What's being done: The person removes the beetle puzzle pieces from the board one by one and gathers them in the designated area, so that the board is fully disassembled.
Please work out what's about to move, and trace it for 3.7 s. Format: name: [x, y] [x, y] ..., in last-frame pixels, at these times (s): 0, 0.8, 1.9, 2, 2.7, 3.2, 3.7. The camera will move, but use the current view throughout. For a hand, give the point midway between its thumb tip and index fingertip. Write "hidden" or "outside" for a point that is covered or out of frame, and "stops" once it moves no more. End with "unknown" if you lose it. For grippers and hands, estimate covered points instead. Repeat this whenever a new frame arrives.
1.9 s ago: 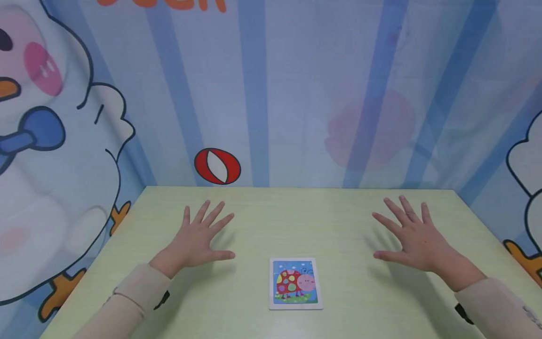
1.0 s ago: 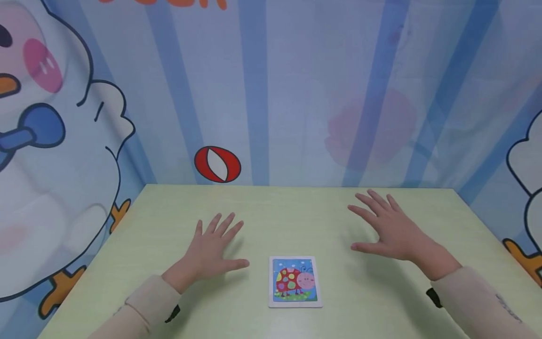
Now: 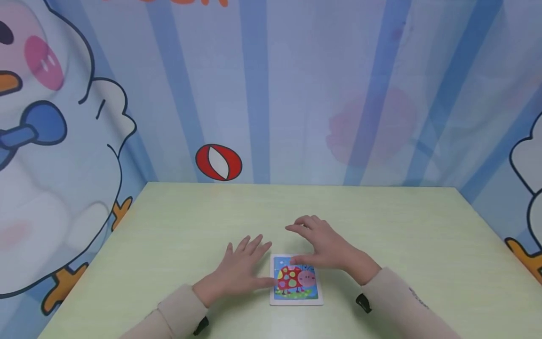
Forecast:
blue corner puzzle piece with yellow tab: [281, 264] [281, 264] [281, 263] [281, 263] [282, 262] [282, 262] [299, 253]
right hand: [286, 239] [279, 256] [280, 258] [280, 258] [282, 254] [283, 252] [300, 243]

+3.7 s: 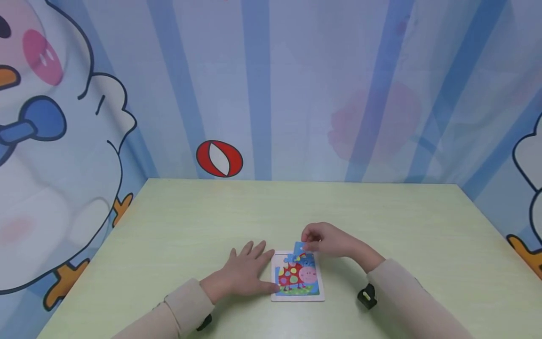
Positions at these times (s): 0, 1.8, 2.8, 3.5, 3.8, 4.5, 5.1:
blue corner puzzle piece with yellow tab: [300, 250] [339, 251] stops
right hand: [301, 240] [335, 241] [304, 235] [289, 250] [288, 253] stops

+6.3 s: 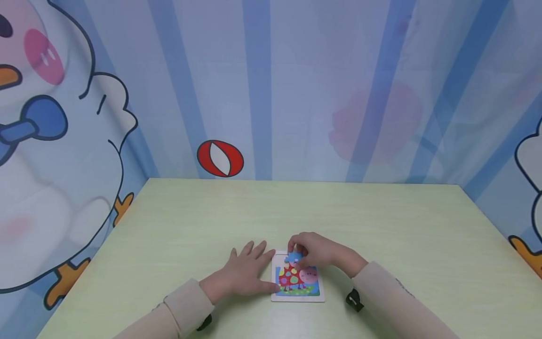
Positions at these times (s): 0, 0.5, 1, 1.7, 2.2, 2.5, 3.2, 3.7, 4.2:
blue edge puzzle piece with red tips: [294, 258] [294, 257] [294, 257] [294, 257] [301, 254] [321, 247] [363, 245] [366, 249] [363, 251]
right hand: [290, 253] [290, 252] [289, 252] [292, 250] [301, 244] [318, 238] [356, 235] [358, 239] [356, 241]

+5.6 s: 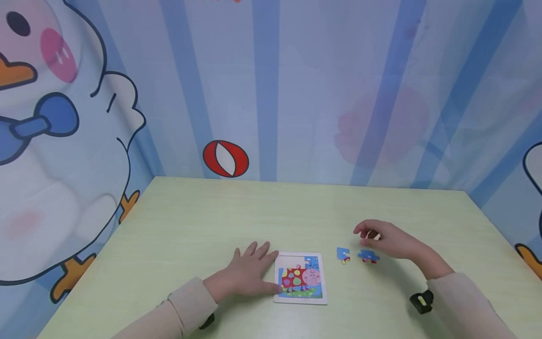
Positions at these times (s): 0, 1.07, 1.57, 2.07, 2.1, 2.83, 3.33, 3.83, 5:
blue corner puzzle piece with antennae: [312, 263] [312, 263] [312, 263] [312, 262] [312, 262] [312, 262] [312, 262] [313, 260] [348, 252]
right hand: [349, 234] [307, 252] [304, 258] [304, 259] [304, 259] [305, 258] [305, 257] [308, 253] [343, 243]

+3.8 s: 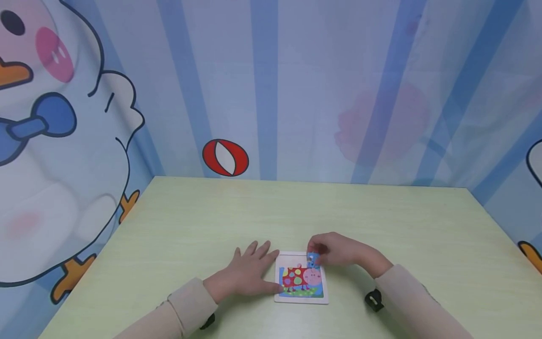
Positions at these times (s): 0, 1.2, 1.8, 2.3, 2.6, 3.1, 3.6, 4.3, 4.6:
blue corner puzzle piece with antennae: [313, 259] [349, 250] [385, 252] [395, 255] [394, 257] stops
right hand: [308, 252] [344, 241] [375, 243] [383, 245] [382, 246] [381, 245] [380, 246] [377, 232] [369, 228]

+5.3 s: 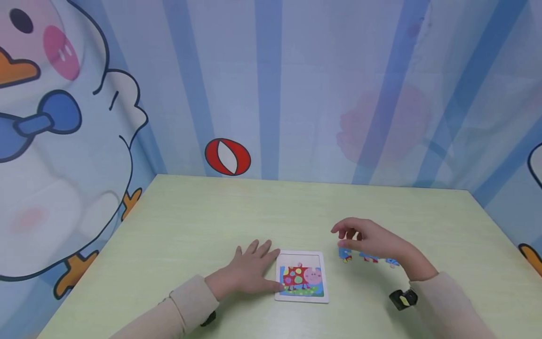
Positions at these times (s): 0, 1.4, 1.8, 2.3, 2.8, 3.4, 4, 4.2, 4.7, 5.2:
puzzle piece with red spotted shell: [287, 274] [287, 274] [287, 274] [287, 274] [287, 273] [287, 272] [286, 271] [286, 271] [298, 268] [326, 269]
right hand: [329, 233] [286, 262] [287, 264] [286, 266] [286, 266] [287, 265] [284, 262] [285, 262] [296, 257] [321, 258]

